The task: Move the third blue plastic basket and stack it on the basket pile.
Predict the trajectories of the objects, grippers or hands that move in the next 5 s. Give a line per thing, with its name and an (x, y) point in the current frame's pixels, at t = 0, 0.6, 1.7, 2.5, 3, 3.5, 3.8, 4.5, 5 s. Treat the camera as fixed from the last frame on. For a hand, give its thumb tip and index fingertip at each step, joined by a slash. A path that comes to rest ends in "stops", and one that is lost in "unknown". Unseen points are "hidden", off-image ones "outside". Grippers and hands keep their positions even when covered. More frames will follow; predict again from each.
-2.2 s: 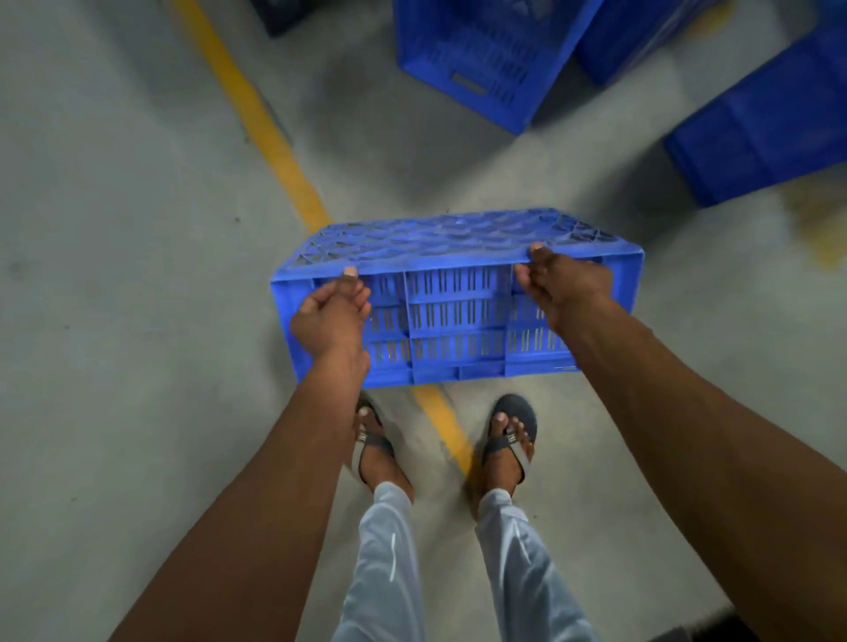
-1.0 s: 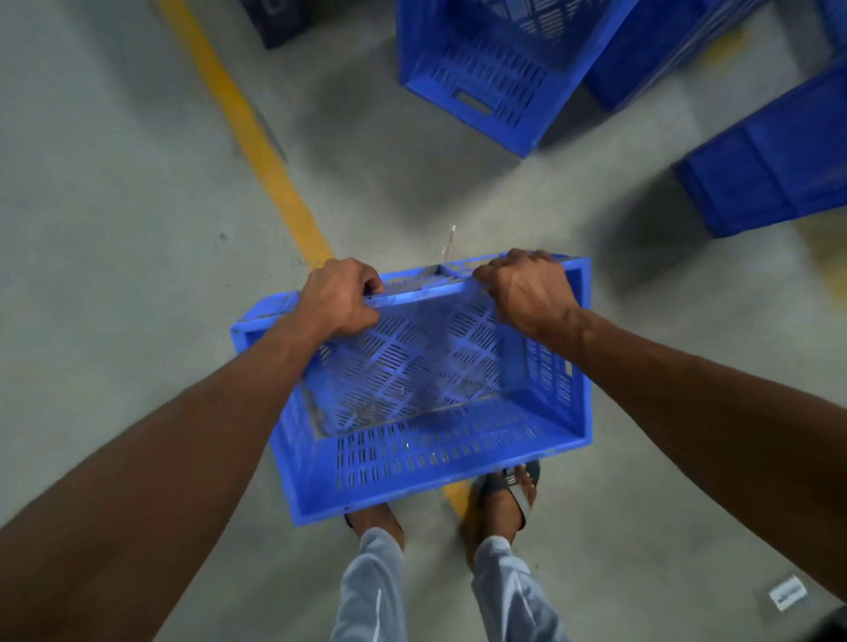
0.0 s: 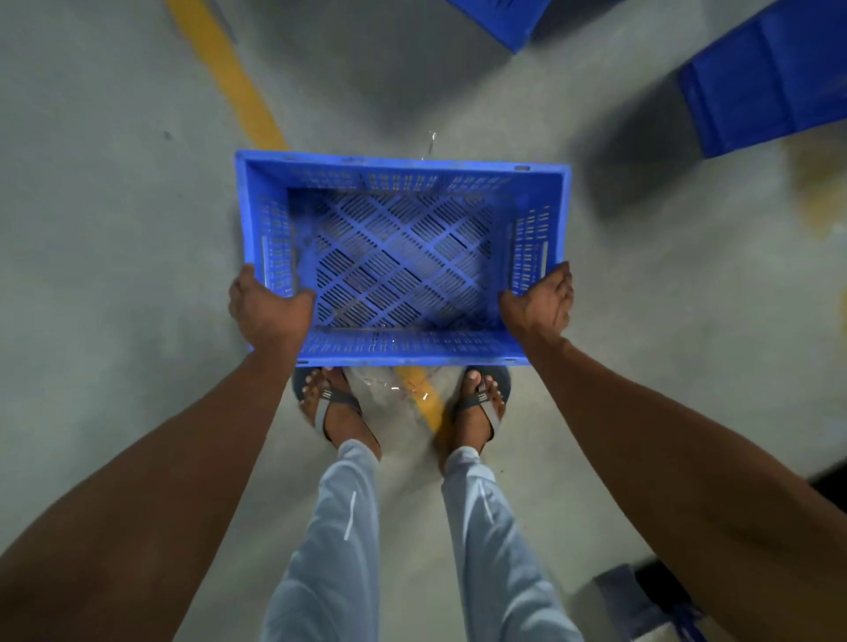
blue plastic basket: (402, 259) (399, 320) outside outside outside outside outside outside outside
left hand: (311, 293)/(253, 276) (238, 311)/(200, 338) unknown
right hand: (505, 293)/(567, 269) (582, 315)/(614, 291) unknown

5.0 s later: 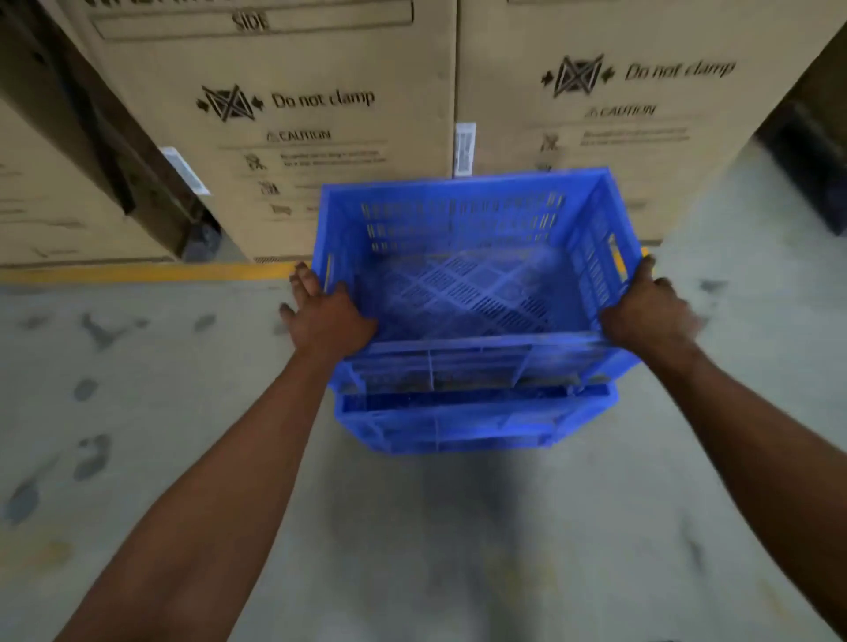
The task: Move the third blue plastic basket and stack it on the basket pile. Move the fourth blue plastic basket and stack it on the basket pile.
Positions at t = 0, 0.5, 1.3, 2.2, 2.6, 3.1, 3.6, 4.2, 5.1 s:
blue plastic basket: (474, 285) (466, 241) (446, 255) (460, 253) (463, 252) (459, 274) (463, 310) (477, 308) (477, 308)
left hand: (378, 324)/(339, 290) (428, 364)/(387, 354) (432, 382)/(388, 395) (442, 386)/(389, 393) (448, 404)/(416, 352) (443, 381)/(415, 352) (536, 311)/(456, 315) unknown
right hand: (608, 313)/(658, 258) (561, 344)/(566, 331) (567, 350)/(583, 334) (570, 372)/(582, 366) (567, 375)/(580, 323) (564, 382)/(581, 325) (638, 415)/(646, 350) unknown

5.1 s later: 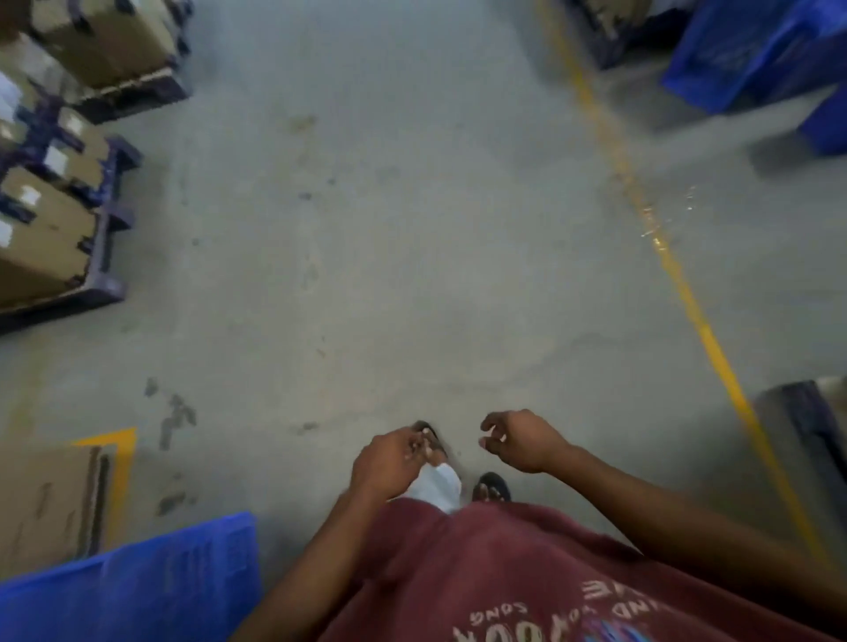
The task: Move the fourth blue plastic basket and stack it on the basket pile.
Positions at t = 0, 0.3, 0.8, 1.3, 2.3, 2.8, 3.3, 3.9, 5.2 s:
blue plastic basket: (725, 50) (725, 50) (725, 50) (725, 50) (725, 50) (743, 43) (665, 78) (626, 148) (658, 133)
left hand: (429, 450)/(421, 444) (509, 349)/(502, 347) (571, 169)/(560, 175) (753, 10)/(737, 22) outside outside outside (677, 77)/(671, 82) (639, 64)/(617, 85)
right hand: (481, 441)/(486, 433) (532, 374)/(534, 373) (605, 183)/(606, 191) (762, 18)/(760, 29) outside outside outside (709, 67)/(715, 66) (733, 40)/(747, 36)

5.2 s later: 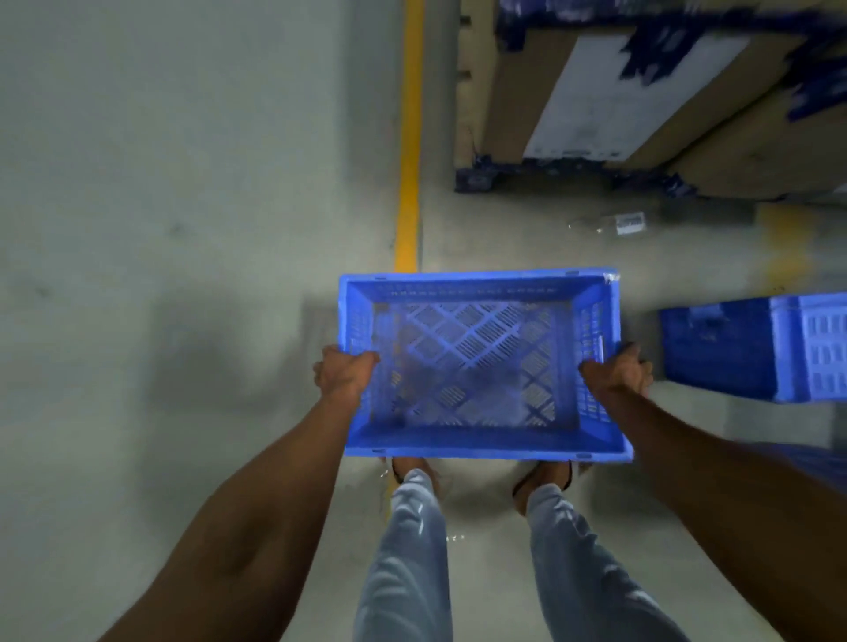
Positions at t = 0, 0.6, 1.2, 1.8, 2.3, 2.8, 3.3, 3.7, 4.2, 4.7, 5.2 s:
blue plastic basket: (482, 365) (493, 500) outside hidden outside outside outside outside outside outside outside
left hand: (380, 354)/(347, 358) outside unknown
right hand: (582, 367)/(621, 358) (829, 494)/outside unknown

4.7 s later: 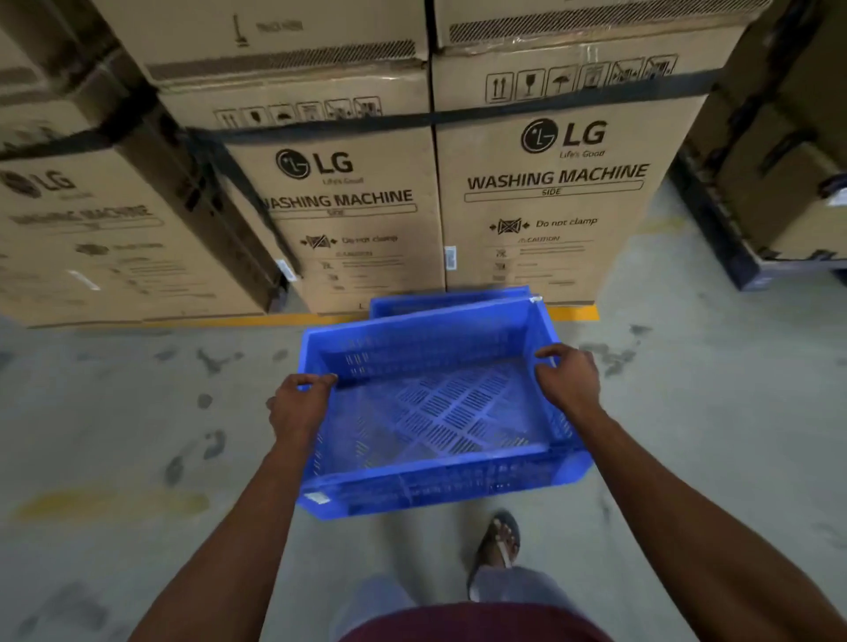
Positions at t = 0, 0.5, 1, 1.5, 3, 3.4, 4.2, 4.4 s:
blue plastic basket: (437, 408) (439, 290) (436, 297) (445, 296) (442, 294) (448, 293) (448, 295) (439, 294)
left hand: (328, 371)/(320, 384) (366, 277)/(362, 285) (360, 332)/(350, 321) (367, 336)/(355, 323) (399, 336)/(392, 330) (430, 344)/(422, 354) (375, 321)/(353, 286) (356, 338)/(342, 309)
right hand: (544, 370)/(539, 362) (520, 288)/(519, 282) (537, 344)/(555, 310) (537, 318)/(548, 299) (500, 326)/(545, 304) (483, 346)/(492, 330) (514, 345)/(527, 349) (517, 335)/(529, 328)

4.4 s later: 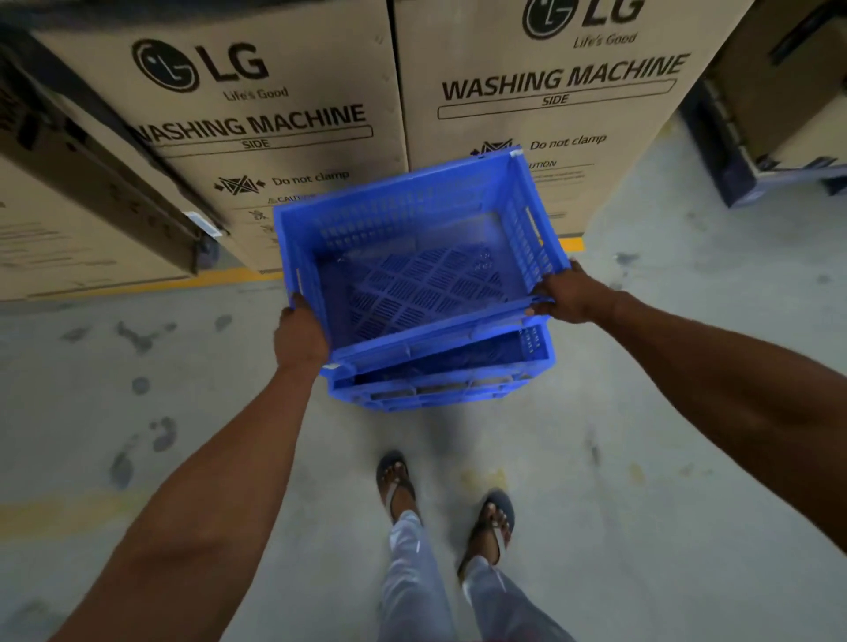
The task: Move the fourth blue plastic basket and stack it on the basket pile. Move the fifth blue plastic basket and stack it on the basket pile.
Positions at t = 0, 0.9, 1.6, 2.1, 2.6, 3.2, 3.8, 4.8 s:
blue plastic basket: (421, 265) (431, 298) (432, 300) (427, 301) (427, 301) (427, 301) (427, 301) hidden
left hand: (314, 333)/(288, 294) (340, 371)/(293, 341) (368, 372)/(335, 343) (414, 426)/(381, 369) (402, 439)/(374, 379) (397, 428)/(394, 396) (392, 504)/(383, 500) outside
right hand: (527, 312)/(538, 298) (537, 364)/(547, 351) (528, 370)/(538, 317) (509, 415)/(530, 332) (497, 428)/(523, 348) (488, 433)/(508, 382) (507, 633)/(519, 612) outside

